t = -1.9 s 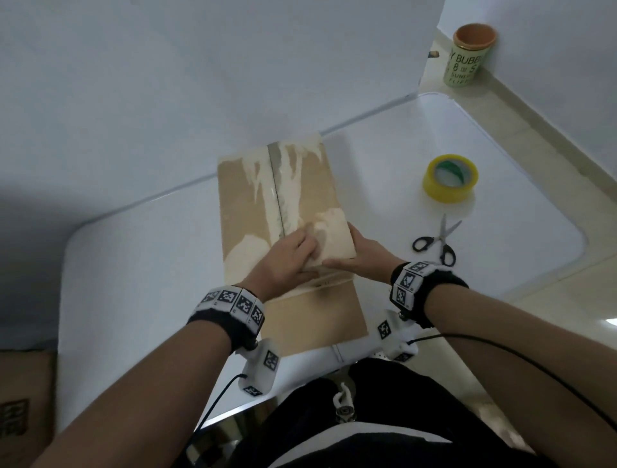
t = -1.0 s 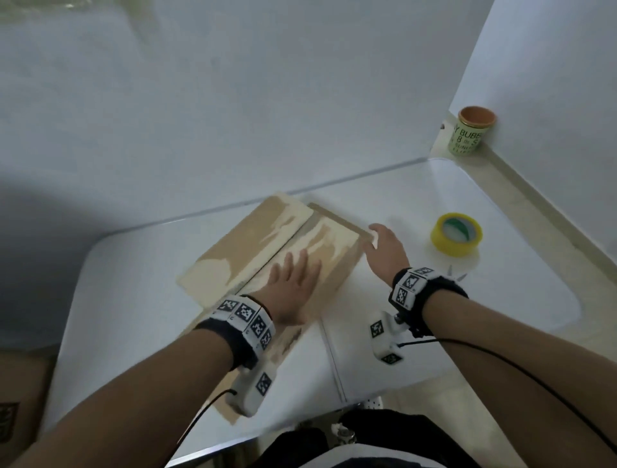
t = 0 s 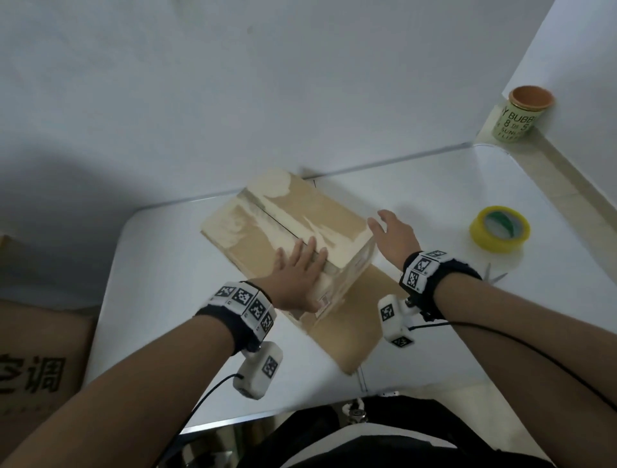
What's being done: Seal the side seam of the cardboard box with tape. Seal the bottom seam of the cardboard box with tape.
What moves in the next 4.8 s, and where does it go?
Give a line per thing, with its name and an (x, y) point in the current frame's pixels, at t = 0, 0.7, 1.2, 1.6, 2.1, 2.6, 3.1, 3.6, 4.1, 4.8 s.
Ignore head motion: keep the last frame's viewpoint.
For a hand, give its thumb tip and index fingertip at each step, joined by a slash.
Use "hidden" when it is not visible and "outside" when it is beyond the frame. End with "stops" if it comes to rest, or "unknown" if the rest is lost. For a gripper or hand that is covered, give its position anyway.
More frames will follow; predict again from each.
brown cardboard box: (294, 246) (340, 242) (339, 252) stops
yellow tape roll: (499, 229) (499, 229) (508, 220) (506, 222) (468, 171) (393, 170) (348, 206) (320, 198) (349, 213) (342, 234)
left hand: (322, 309)/(324, 250) (339, 286)/(354, 250) (402, 183)/(413, 184) (406, 177)/(417, 176) (397, 167)/(404, 175) (341, 148)/(359, 168) (319, 184)/(337, 173) (308, 182)/(313, 171) (326, 182)/(333, 172) (312, 201)/(313, 206)
right hand: (370, 218)/(378, 213) (404, 236)/(399, 250) (495, 236)/(505, 225) (484, 235)/(488, 238) (482, 163)/(477, 172) (398, 130)/(417, 156) (343, 163)/(364, 192) (333, 182)/(330, 194) (341, 187)/(342, 193) (320, 217)/(335, 228)

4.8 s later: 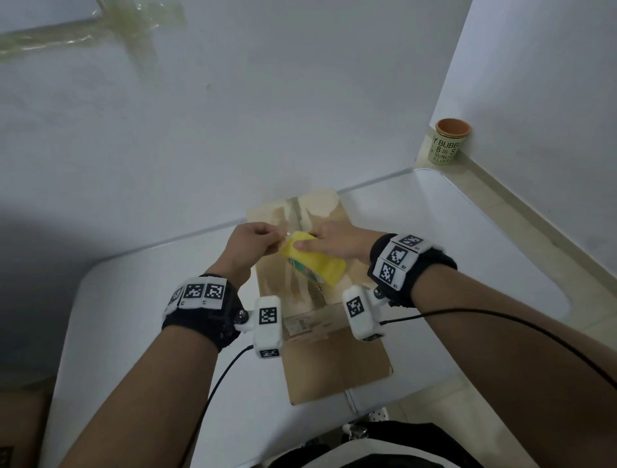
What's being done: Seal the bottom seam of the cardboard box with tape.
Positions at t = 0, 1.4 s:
yellow tape roll: (313, 259) (343, 320)
left hand: (282, 232)/(284, 237) (247, 329)/(246, 320)
right hand: (291, 245)/(306, 255) (321, 320)/(340, 309)

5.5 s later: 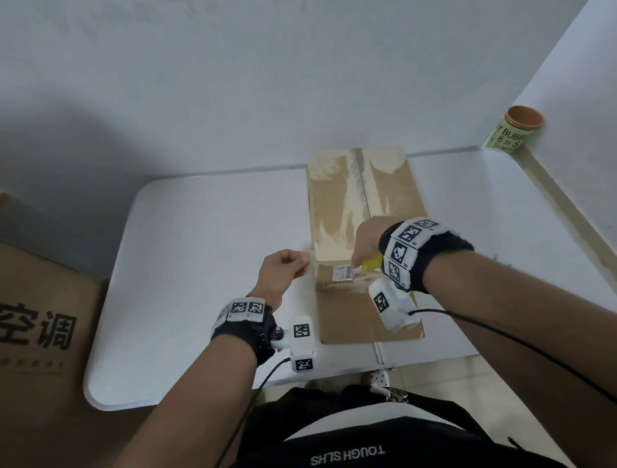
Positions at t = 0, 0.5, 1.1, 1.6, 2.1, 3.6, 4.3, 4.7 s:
yellow tape roll: (372, 262) (378, 260) (377, 262) (384, 257) (390, 257) (474, 263) (464, 246) (456, 247)
left hand: (305, 260)/(307, 261) (311, 254)/(305, 246) (324, 239)/(318, 260) (324, 240)/(319, 255) (356, 270)/(351, 262) (358, 266)/(362, 250) (352, 263)/(356, 249) (383, 266)/(370, 247)
right hand: (353, 259)/(368, 251) (358, 256)/(374, 251) (361, 249)/(373, 249) (365, 245)/(378, 246) (357, 242)/(390, 247) (464, 264)/(492, 258) (464, 250)/(476, 250) (456, 250)/(471, 250)

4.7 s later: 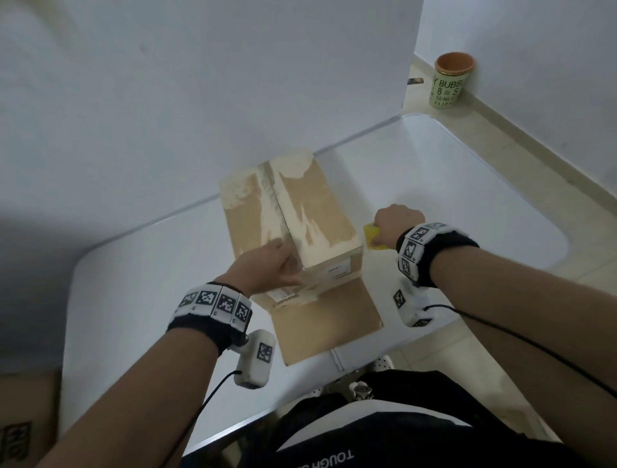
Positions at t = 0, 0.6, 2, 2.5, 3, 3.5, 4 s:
yellow tape roll: (375, 236) (376, 237) (403, 225) (410, 223) (408, 202) stops
black-handled scissors: hidden hidden (425, 247) (425, 247) (429, 240) (428, 242) (416, 257)
left hand: (304, 280)/(287, 265) (346, 256)/(330, 244) (368, 248)/(355, 237) (400, 230)/(398, 222) (396, 218)/(388, 217) (402, 214)/(394, 213) (400, 215)/(397, 213)
right hand: (376, 239)/(388, 235) (372, 241)/(388, 235) (395, 227)/(401, 219) (401, 212)/(406, 218) (426, 246)/(444, 233) (438, 250)/(440, 245) (423, 263)/(426, 254)

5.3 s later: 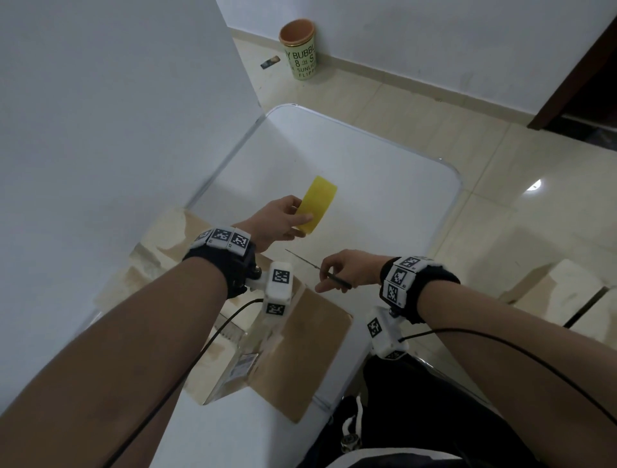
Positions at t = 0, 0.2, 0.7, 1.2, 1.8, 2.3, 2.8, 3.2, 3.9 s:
yellow tape roll: (316, 205) (304, 191) (299, 212) (310, 195) (349, 177) (359, 169) stops
black-handled scissors: (323, 271) (342, 250) (341, 242) stops
left hand: (313, 215)/(309, 212) (303, 201)/(299, 198) (295, 223)/(293, 213) (285, 200)/(289, 183) (310, 202)/(313, 191) (262, 211)/(269, 204) (284, 272)/(264, 280) (287, 283)/(267, 282) (286, 283)/(268, 279)
right hand: (314, 287)/(325, 282) (335, 268)/(349, 261) (329, 199)/(322, 177) (313, 205)/(316, 193) (338, 187)/(340, 173) (312, 194)/(311, 194) (290, 252)/(291, 260) (281, 259)/(287, 262) (264, 255)/(255, 260)

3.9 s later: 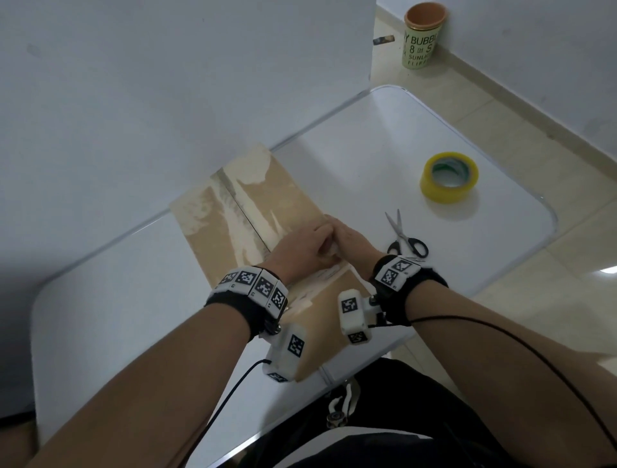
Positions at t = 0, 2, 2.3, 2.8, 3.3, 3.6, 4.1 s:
brown cardboard box: (262, 239) (232, 234) (227, 241) (228, 247) (201, 232) (196, 223) (218, 254)
left hand: (341, 255)/(326, 245) (237, 253)/(257, 206) (215, 265)/(237, 217) (147, 258)/(158, 271) (131, 276)/(117, 269) (123, 274)/(107, 265) (159, 329)/(138, 315)
right hand: (331, 221)/(318, 223) (285, 275)/(290, 272) (322, 220)/(331, 205) (269, 173)/(295, 197) (250, 177)/(265, 196) (244, 162)/(262, 192) (274, 171)/(282, 228)

